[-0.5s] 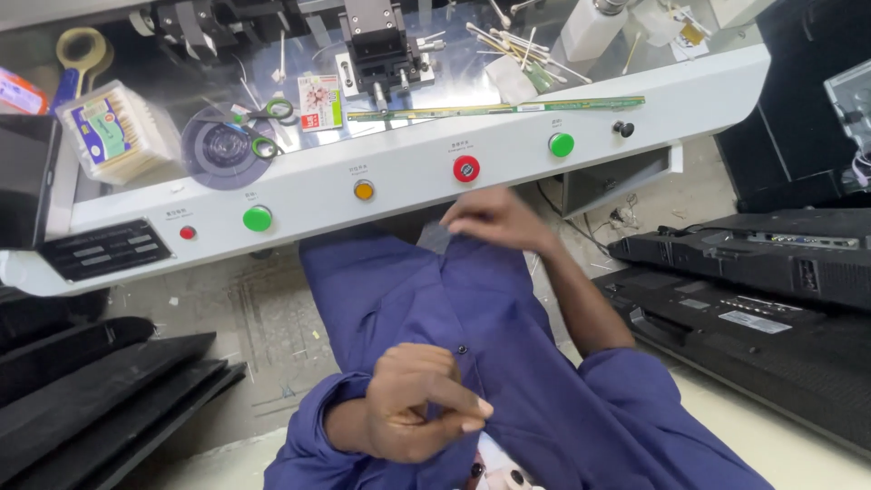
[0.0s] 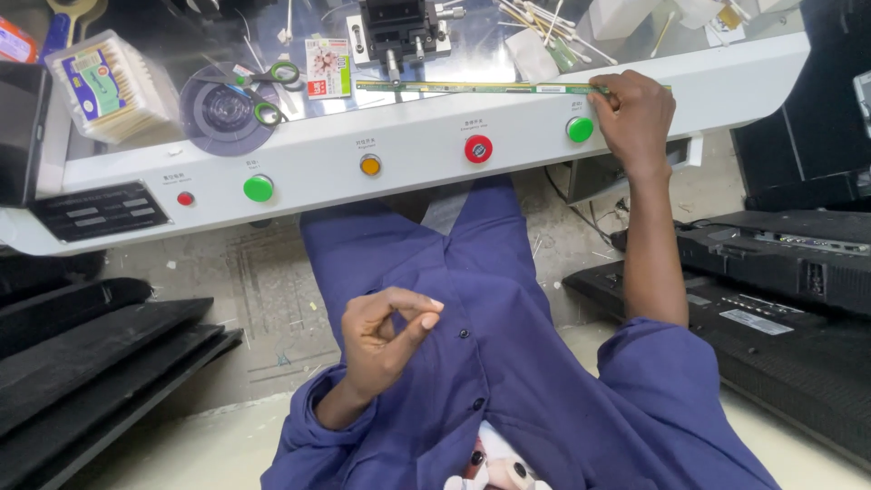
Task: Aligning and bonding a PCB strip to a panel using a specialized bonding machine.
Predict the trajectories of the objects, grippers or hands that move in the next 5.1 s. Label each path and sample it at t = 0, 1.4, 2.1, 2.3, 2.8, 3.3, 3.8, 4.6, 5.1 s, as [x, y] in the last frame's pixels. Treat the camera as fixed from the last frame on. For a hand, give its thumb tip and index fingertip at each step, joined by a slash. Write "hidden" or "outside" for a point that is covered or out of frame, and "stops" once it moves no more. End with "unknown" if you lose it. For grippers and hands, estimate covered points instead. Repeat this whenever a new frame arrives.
long narrow green PCB strip: [513, 88] [399, 276] [395, 282] [395, 282] [393, 284] [400, 288] [404, 288] [420, 279] [429, 276]
left hand: [437, 317]/[435, 308] [422, 283]/[452, 281] [420, 287]/[449, 286] [420, 288]/[450, 286] [420, 289]/[449, 288] [433, 300]/[453, 289] [424, 305]/[444, 294] [319, 330]/[336, 318] [288, 342]/[313, 335]
right hand: [594, 99]/[594, 84] [529, 250]/[541, 239] [531, 255]/[542, 242] [531, 254]/[544, 242] [529, 252]/[542, 241] [536, 251]/[550, 241] [537, 251]/[548, 237] [577, 231]/[586, 225] [583, 223]/[592, 217]

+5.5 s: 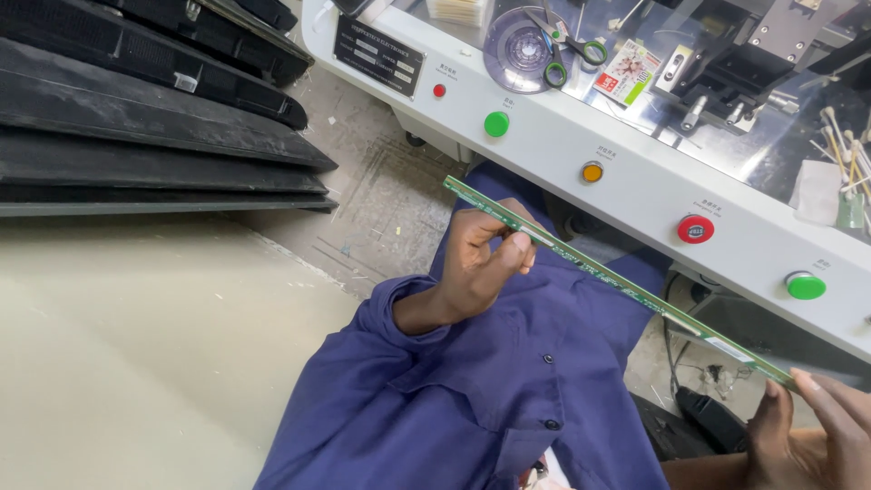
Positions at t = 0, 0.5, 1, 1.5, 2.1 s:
long narrow green PCB strip: [651, 302] [643, 301] [653, 304] [656, 306] [506, 255]
left hand: [524, 243]/[537, 249] [513, 241]/[523, 244] [517, 249]/[532, 258] [515, 256]/[526, 267] [509, 255]/[526, 281]
right hand: [779, 375]/[804, 378] [768, 379]/[795, 373] [774, 370]/[797, 367] [782, 363]/[797, 365] [699, 337]/[734, 321]

